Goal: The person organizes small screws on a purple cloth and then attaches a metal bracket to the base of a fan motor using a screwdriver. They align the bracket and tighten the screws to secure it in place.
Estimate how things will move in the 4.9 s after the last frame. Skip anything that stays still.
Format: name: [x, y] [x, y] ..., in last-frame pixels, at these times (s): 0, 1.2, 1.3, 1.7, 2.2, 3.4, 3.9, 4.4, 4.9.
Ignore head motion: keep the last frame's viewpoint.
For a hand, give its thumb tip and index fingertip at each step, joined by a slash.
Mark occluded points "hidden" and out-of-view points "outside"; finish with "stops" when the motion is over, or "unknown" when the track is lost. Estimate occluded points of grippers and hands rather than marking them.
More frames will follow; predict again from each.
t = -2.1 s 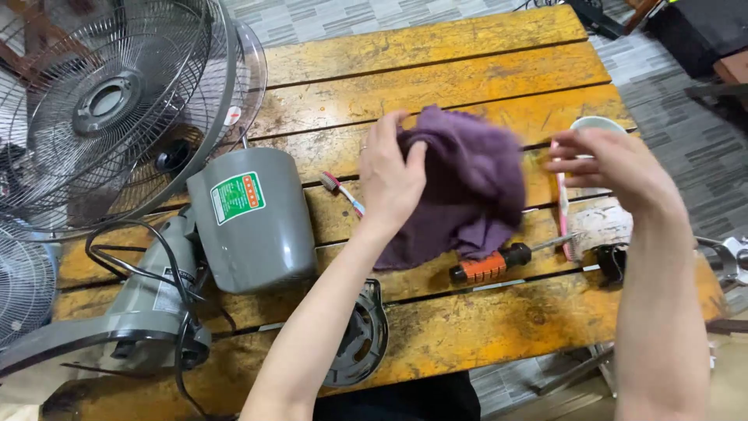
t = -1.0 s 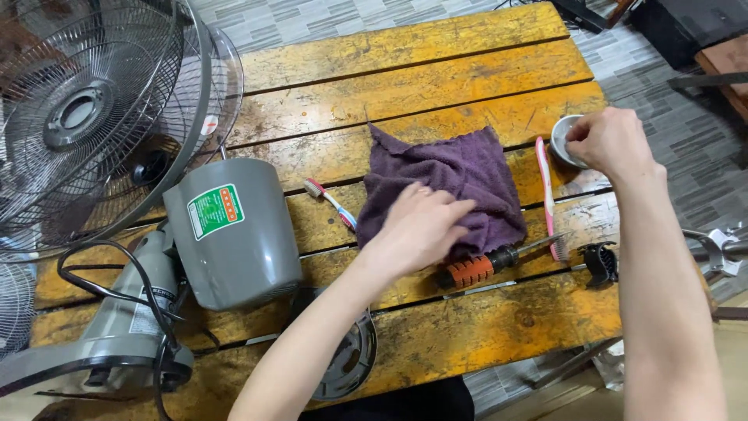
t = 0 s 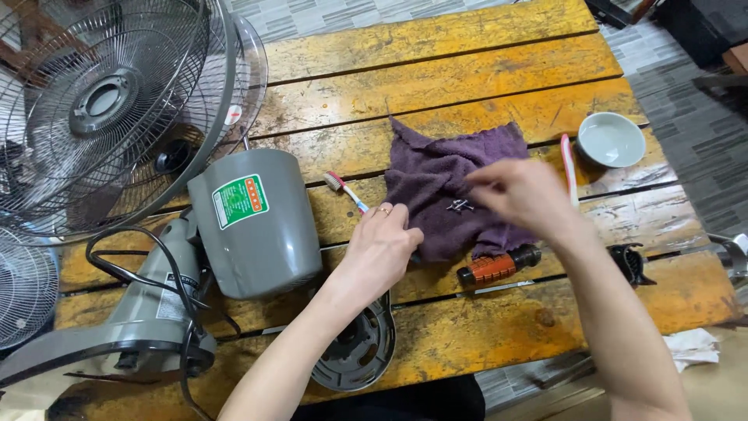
purple cloth: [453, 189] [430, 191] [428, 191] [430, 196] [426, 191] [458, 195] [435, 196] [437, 195] [452, 197]
left hand: [411, 247]/[410, 247] [420, 228]/[415, 244] [405, 238]/[408, 244] [387, 239]/[387, 237] [416, 272]/[417, 251] [415, 271]/[406, 258] [428, 290]/[418, 251] stops
right hand: [476, 195]/[469, 181] [453, 221]/[450, 201] [451, 219]/[448, 204] [458, 203]/[450, 202] [452, 215]/[445, 211] [534, 156]/[544, 133] [450, 218]/[449, 211] [456, 211]/[456, 207] [518, 165]/[523, 154]

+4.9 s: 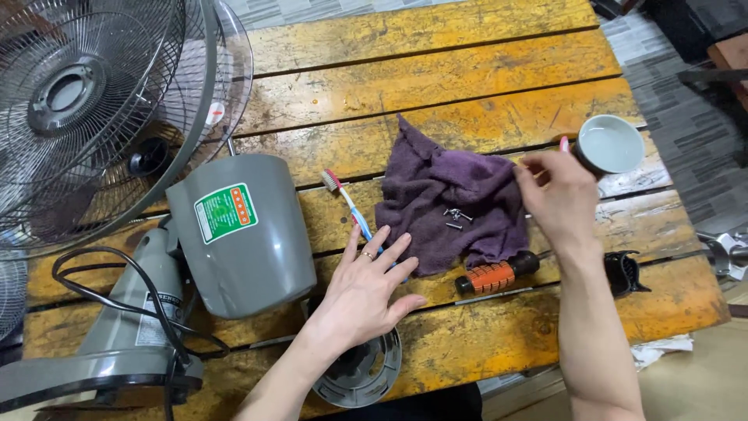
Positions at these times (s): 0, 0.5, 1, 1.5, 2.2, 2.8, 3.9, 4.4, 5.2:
purple cloth: [450, 201] [457, 203] [471, 197] [474, 203] stops
orange and black screwdriver: [500, 272] [500, 272] [500, 272] [507, 289] [570, 287] [569, 294] [579, 240] [577, 247] [577, 247]
small black plastic clip: [623, 272] [623, 272] [623, 272] [623, 272] [623, 272] [623, 272] [623, 272] [630, 266] [627, 214]
right hand: [518, 168]/[524, 158] [524, 184]/[518, 175] [515, 194]/[523, 167] [486, 316]/[478, 283] [547, 327]/[554, 309] [565, 336]/[566, 324] [557, 288]/[559, 274] [623, 283]/[653, 255] [644, 222]/[645, 205]

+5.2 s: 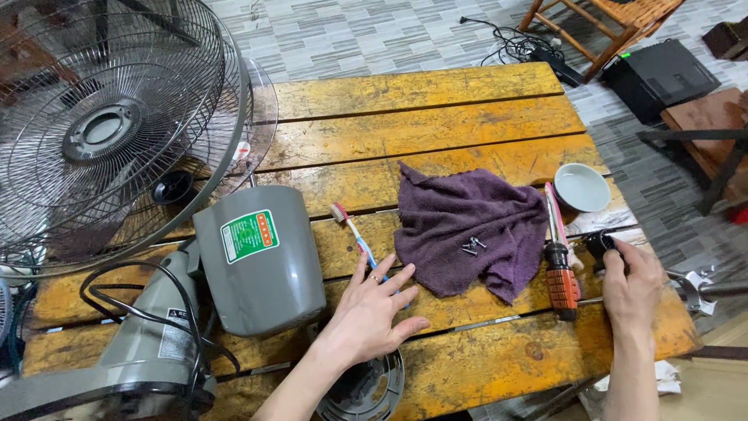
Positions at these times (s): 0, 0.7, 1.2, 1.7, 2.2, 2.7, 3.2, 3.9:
blue and white toothbrush: [362, 244] [362, 244] [370, 248] [443, 184] [432, 192] [420, 216] [423, 220] [398, 247]
round grey motor cover plate: [365, 386] [365, 386] [365, 386] [365, 376] [362, 370] [414, 316] [416, 290] [409, 309]
left hand: [429, 323]/[418, 289] [391, 270]/[385, 232] [382, 264]/[375, 229] [406, 346]/[382, 309] [394, 341]/[382, 313] [386, 268]/[386, 271] [377, 260]/[381, 258] [416, 340]/[395, 281]
right hand: [614, 254]/[614, 239] [438, 288]/[438, 279] [387, 278]/[381, 248] [456, 208]/[456, 200] [449, 216]/[449, 212] [425, 247]/[423, 254] [434, 255]/[424, 251] [418, 270]/[420, 277]

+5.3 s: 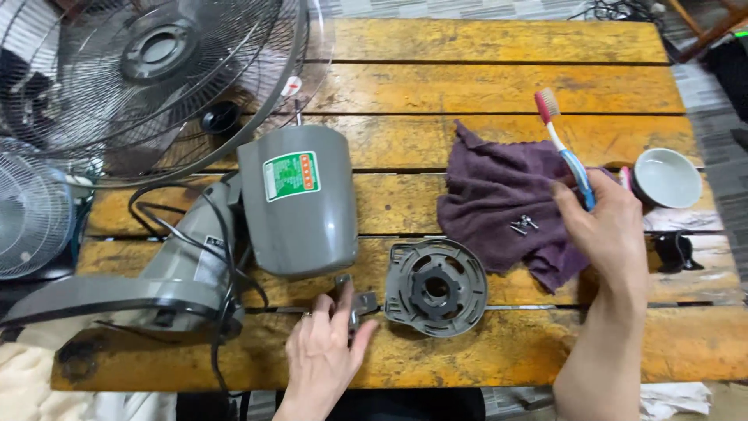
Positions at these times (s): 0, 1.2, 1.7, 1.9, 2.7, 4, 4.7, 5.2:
blue and white toothbrush: [567, 154] [564, 196] stops
round grey motor cover plate: [436, 287] [436, 287] [436, 287] [436, 287] [435, 297] [388, 174] stops
metal mounting bracket: [358, 306] [389, 314] [432, 263] [476, 250] [468, 242] [473, 129] [298, 404] [421, 301]
grey fan body with motor, base and cord: [216, 240] [216, 240] [216, 240] [216, 240] [217, 243] [229, 247] [246, 254] [243, 262]
left hand: [376, 324]/[348, 285] [380, 332]/[368, 304] [381, 353]/[371, 296] [234, 368]/[166, 328] [184, 349]/[120, 274] [178, 334]/[163, 269] [218, 347]/[170, 305] [210, 357]/[166, 317]
right hand: [559, 187]/[568, 197] [438, 310]/[427, 275] [444, 261]/[437, 256] [484, 236]/[482, 241] [453, 252]/[451, 256] [446, 131]/[466, 135] [263, 418]/[252, 389] [402, 309]/[406, 301]

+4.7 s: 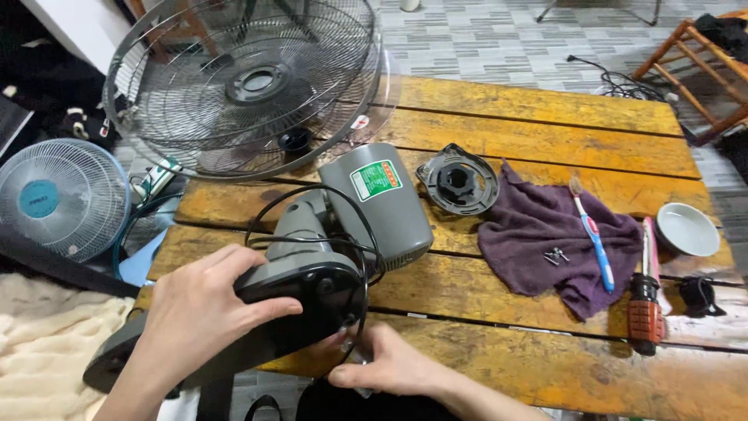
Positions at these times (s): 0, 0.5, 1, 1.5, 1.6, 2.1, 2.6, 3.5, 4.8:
metal mounting bracket: [360, 365] [471, 291] [417, 151] hidden hidden hidden hidden hidden hidden
grey fan body with motor, base and cord: [304, 251] [297, 259] [295, 256] [298, 257] [298, 258] [303, 259] [311, 288] [361, 295] [392, 285]
left hand: [296, 308]/[261, 269] [289, 315]/[256, 278] [287, 322]/[259, 277] [288, 316]/[254, 279] [284, 319]/[250, 279] [281, 317]/[253, 269] [276, 284]/[243, 284] [300, 274]/[289, 303] [334, 277]/[333, 295]
right hand: [332, 370]/[317, 352] [451, 300]/[454, 294] [398, 150]/[402, 155] [385, 154]/[384, 165] [386, 158]/[389, 173] [403, 174]/[403, 176] [418, 195]/[420, 218] [380, 161]/[407, 175] [468, 232]/[465, 213]

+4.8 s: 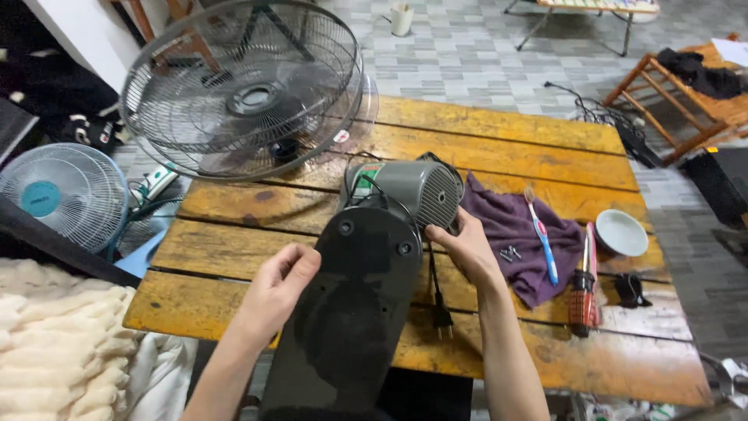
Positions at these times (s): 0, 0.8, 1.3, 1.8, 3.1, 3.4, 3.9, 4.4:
metal mounting bracket: hidden hidden [466, 230] [468, 250] [407, 311] [433, 304] [378, 312] [360, 332]
grey fan body with motor, base and cord: [365, 269] [395, 263] [392, 261] stops
left hand: [315, 257]/[314, 273] [351, 299]/[353, 250] [345, 303]/[351, 277] [339, 303]/[359, 278] [332, 299]/[363, 270] [329, 293]/[357, 265] [335, 299]/[356, 272] [335, 301]/[363, 273]
right hand: [428, 227]/[428, 213] [434, 213]/[432, 200] [470, 194]/[437, 190] [485, 236]/[479, 228] [426, 346]/[428, 316] [451, 330]/[460, 320] [385, 348]/[395, 334] [377, 343]/[374, 334]

